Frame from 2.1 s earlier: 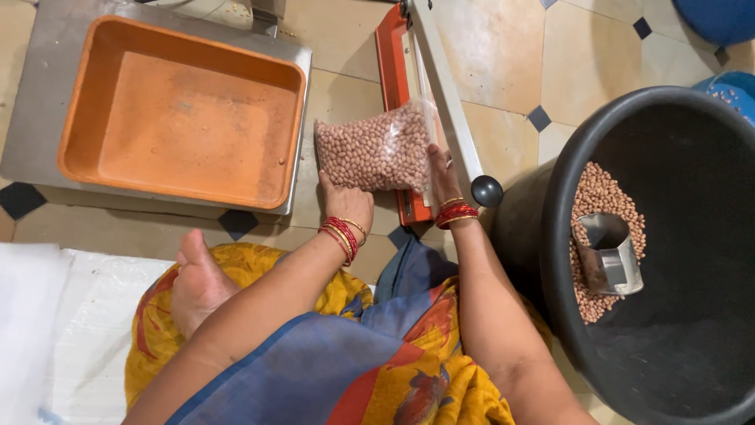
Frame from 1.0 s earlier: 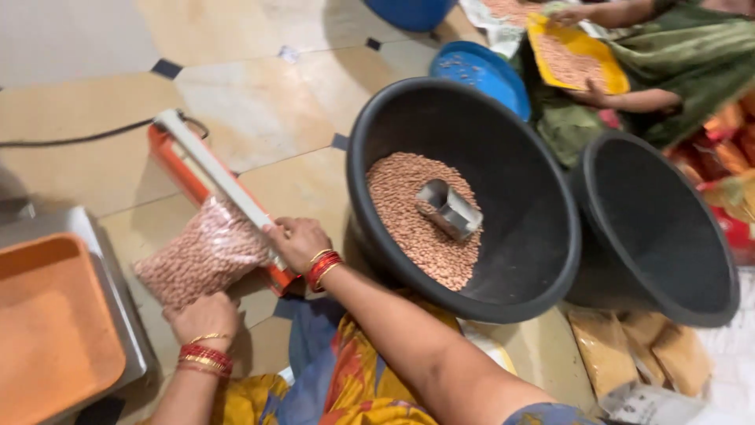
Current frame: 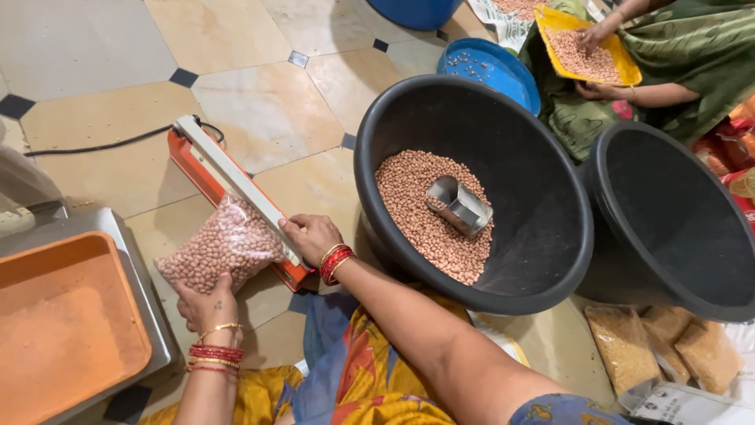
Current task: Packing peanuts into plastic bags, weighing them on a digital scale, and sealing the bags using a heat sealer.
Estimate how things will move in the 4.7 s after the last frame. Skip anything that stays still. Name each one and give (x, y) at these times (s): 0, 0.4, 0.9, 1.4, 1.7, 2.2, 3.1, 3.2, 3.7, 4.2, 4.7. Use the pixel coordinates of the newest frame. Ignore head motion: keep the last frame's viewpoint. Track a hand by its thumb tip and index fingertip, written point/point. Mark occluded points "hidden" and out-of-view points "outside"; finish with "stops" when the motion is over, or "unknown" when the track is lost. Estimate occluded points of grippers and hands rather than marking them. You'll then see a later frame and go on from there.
filled clear packet of peanuts: (224, 248) (227, 257) (227, 257) (235, 257) (235, 262) (217, 290) outside (311, 424) outside hidden hidden
orange heat sealer with white lever: (234, 195) (235, 202) (261, 197) stops
left hand: (230, 275)/(178, 280) (215, 279)/(171, 287) (202, 270)/(166, 290) (206, 263)/(170, 266) (200, 255)/(177, 259) (172, 281)/(202, 253) outside/(246, 402) outside/(261, 385) outside/(288, 403) unknown
right hand: (281, 222)/(289, 225) (282, 225)/(291, 228) (298, 221)/(293, 217) (245, 309)/(243, 304) (247, 295)/(246, 292) (247, 317)/(258, 261) (347, 414)/(310, 389) (347, 417)/(314, 385) outside unknown

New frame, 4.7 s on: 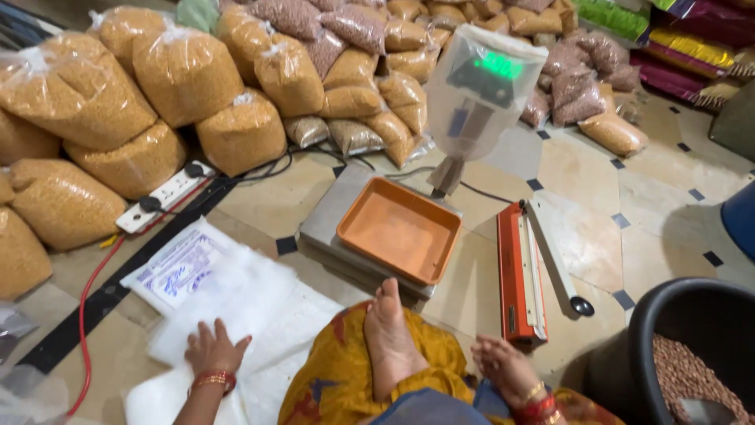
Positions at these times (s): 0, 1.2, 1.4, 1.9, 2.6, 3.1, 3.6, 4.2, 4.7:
open clear plastic bag: (226, 313) (464, 316) (557, 345) (617, 392) (443, 293) (444, 303) (455, 266) (455, 276) (444, 258)
left hand: (252, 339)/(219, 319) (461, 405)/(460, 370) (449, 372)/(444, 343) (356, 343)/(341, 336) (433, 240)/(431, 206) (477, 225)/(470, 228) (467, 236)/(458, 238) (467, 262)/(460, 263) (437, 254)/(439, 237)
right hand: (482, 346)/(474, 339) (521, 319)/(518, 305) (619, 335)/(616, 328) (684, 362)/(680, 357) (489, 257)/(488, 251) (494, 260)/(496, 252) (518, 249)/(537, 242) (501, 257)/(504, 255) (501, 267)/(507, 252)

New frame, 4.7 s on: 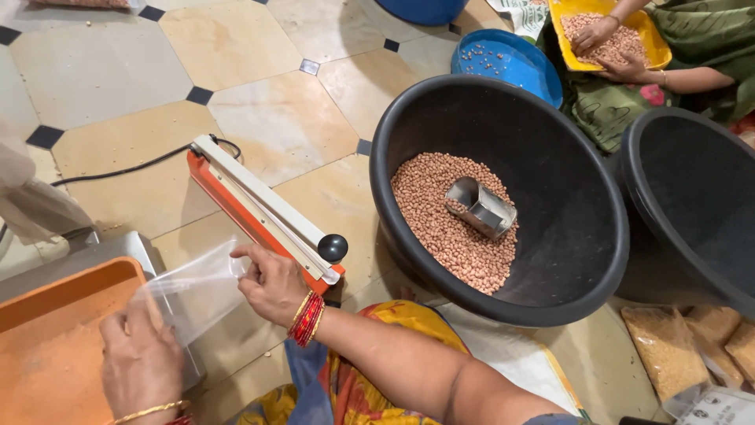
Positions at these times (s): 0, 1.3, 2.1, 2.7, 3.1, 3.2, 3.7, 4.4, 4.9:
open clear plastic bag: (195, 295) (265, 311) (282, 311) (313, 294) (330, 319) (327, 316) (312, 316) (280, 328) (286, 292)
steel mug with handle: (481, 208) (481, 208) (477, 212) (459, 240) (551, 227) (531, 224) (423, 276) (475, 182) (471, 202)
large black tub of peanuts: (499, 201) (499, 201) (499, 201) (505, 230) (522, 259) (518, 257) (506, 252) (503, 221) (503, 221)
left hand: (167, 327)/(148, 305) (235, 340)/(238, 287) (256, 346)/(250, 291) (412, 258)/(366, 232) (435, 312)/(403, 287) (432, 312)/(401, 289) (421, 293)/(388, 271) (252, 318)/(256, 271) (253, 310)/(230, 253)
right hand: (246, 277)/(236, 252) (428, 228)/(422, 213) (440, 234)/(451, 227) (439, 276)/(445, 272) (509, 265)/(512, 258) (502, 262)/(508, 256) (436, 258)/(437, 263) (521, 168)/(529, 178) (547, 186)/(553, 201)

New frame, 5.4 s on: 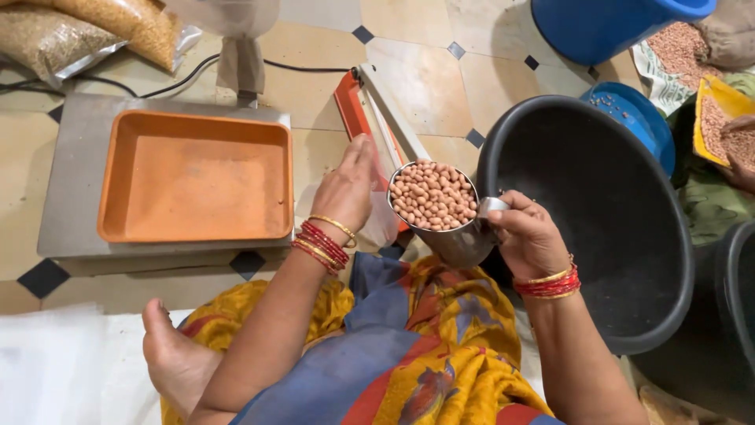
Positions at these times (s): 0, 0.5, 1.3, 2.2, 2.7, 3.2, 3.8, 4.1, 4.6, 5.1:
open clear plastic bag: (377, 207) (391, 222) (512, 137) (543, 243) (576, 190) (423, 186) (228, 181) (216, 195) stops
steel mug with handle: (441, 213) (432, 198) (640, 230) (714, 246) (656, 202) (541, 267) stops
left hand: (355, 184)/(363, 139) (362, 191)/(370, 140) (545, 102)/(549, 99) (599, 240)/(601, 213) (621, 168)/(622, 162) unknown
right hand: (498, 210)/(500, 207) (483, 201)/(490, 197) (712, 258)/(719, 263) (640, 263)/(657, 263) (646, 239)/(658, 237) (532, 212)/(534, 209) (355, 253)/(354, 248) (346, 264)/(347, 257) (330, 264)/(327, 261) (338, 269)/(335, 267)

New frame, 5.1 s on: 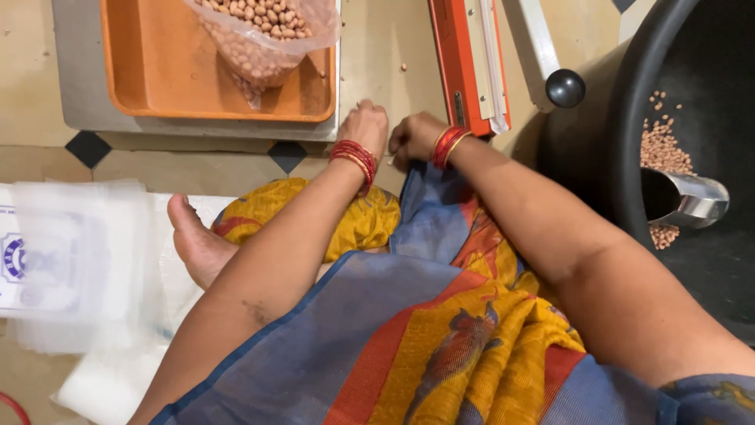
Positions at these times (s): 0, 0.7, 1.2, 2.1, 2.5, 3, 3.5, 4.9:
small handful of loose peanuts: hidden hidden hidden (375, 104) (379, 103) (383, 89) (381, 80) (390, 96)
left hand: (375, 130)/(375, 124) (374, 116)/(369, 111) (375, 110)/(377, 106) (370, 78)/(382, 90) (352, 63)/(394, 79) (346, 45)/(399, 59) (348, 45)/(398, 56) (353, 36)/(416, 60)
right hand: (398, 151)/(395, 148) (404, 75)/(404, 73) (405, 71)/(404, 70) (345, 24)/(343, 19) (393, 49)/(394, 38) (372, 192)/(376, 189) (395, 177)/(394, 167) (393, 96)/(384, 85)

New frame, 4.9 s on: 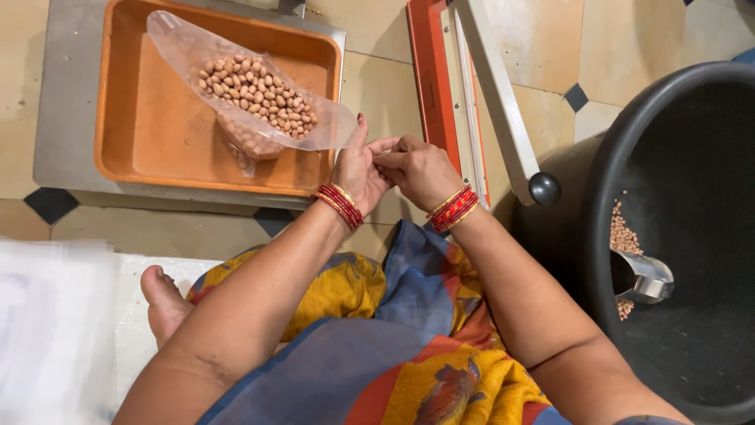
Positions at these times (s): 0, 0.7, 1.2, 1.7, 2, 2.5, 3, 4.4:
left hand: (356, 115)/(408, 141) (360, 114)/(413, 144) (361, 113)/(411, 144) (353, 113)/(403, 142) (346, 110)/(399, 137) (345, 113)/(397, 141) (360, 126)/(402, 155) (365, 127)/(382, 151)
right hand: (387, 170)/(379, 161) (387, 167)/(393, 161) (435, 112)/(439, 109) (381, 2)/outside outside (369, 14)/(369, 10) outside (519, 78)/(506, 75)

